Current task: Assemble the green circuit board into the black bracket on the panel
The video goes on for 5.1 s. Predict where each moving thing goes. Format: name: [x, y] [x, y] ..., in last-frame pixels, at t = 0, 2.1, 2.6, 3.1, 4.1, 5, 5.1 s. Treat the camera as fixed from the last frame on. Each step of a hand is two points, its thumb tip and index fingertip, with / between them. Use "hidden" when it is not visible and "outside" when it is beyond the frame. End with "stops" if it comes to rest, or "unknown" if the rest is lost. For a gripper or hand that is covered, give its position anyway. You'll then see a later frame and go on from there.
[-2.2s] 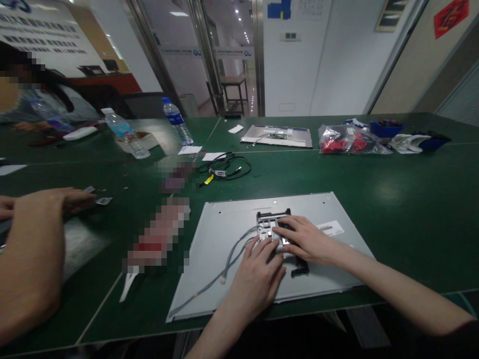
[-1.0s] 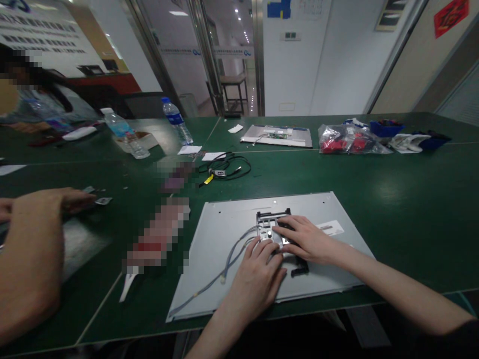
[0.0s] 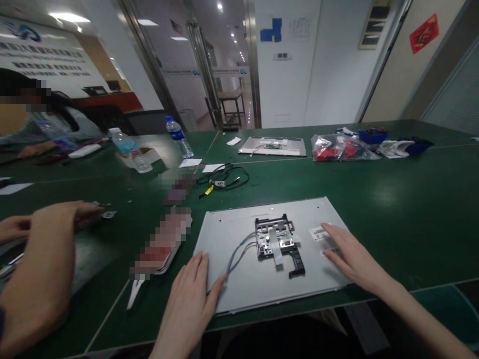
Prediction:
grey metal display panel with black bracket: [272, 253] hidden [427, 221] [334, 260] [266, 254] [267, 249] [267, 249]
left hand: [223, 277]/[212, 257] [300, 282]/[298, 260] [301, 281]/[298, 258] [282, 276]/[284, 252] [249, 237]/[239, 232] [266, 239]/[269, 236] [266, 239]/[268, 237]

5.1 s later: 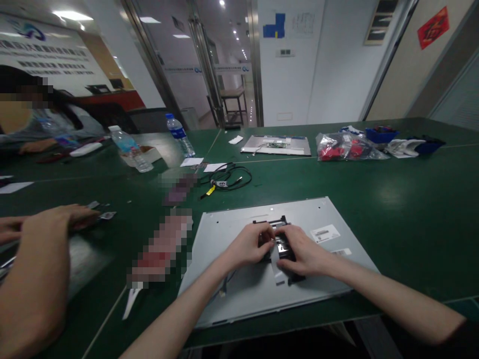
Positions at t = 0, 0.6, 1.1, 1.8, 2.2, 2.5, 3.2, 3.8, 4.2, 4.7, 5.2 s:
left hand: [272, 245]/[275, 242] [273, 249]/[275, 248] [278, 264]/[276, 250] [280, 263]/[276, 245] [281, 263]/[276, 245] [280, 264]/[276, 245] [280, 266]/[278, 242] [277, 258]/[277, 243] stops
right hand: [282, 262]/[274, 235] [283, 262]/[273, 232] [297, 229]/[296, 227] [298, 236]/[300, 240] [302, 237]/[305, 240] [298, 236]/[301, 238] [281, 260]/[277, 254] [286, 259]/[278, 252] [286, 252]/[280, 242] stops

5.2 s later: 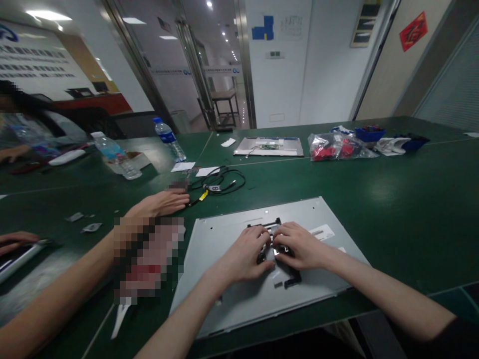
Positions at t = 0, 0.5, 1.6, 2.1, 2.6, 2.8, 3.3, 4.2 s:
right hand: [280, 257]/[275, 250] [278, 260]/[272, 251] [278, 266]/[274, 262] [276, 267]/[267, 259] [277, 267]/[265, 253] [278, 262]/[267, 251] [277, 263]/[271, 261] [278, 262]/[270, 257]

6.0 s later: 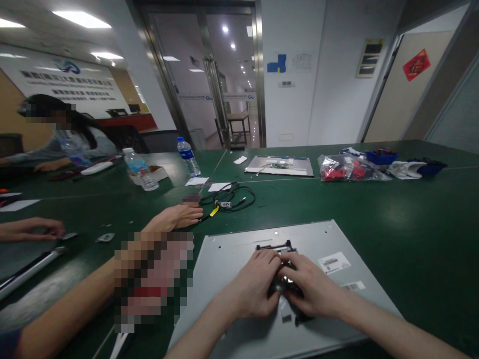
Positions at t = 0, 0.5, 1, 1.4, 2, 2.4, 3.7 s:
left hand: [278, 294]/[289, 272] [280, 300]/[288, 274] [282, 303]/[288, 274] [279, 299]/[287, 273] [278, 294]/[288, 273] [280, 298]/[289, 273] [289, 294]/[286, 279]
right hand: [292, 293]/[277, 279] [289, 299]/[276, 280] [287, 299]/[275, 279] [290, 294]/[277, 282] [291, 293]/[277, 282] [290, 297]/[278, 283] [295, 289]/[287, 279]

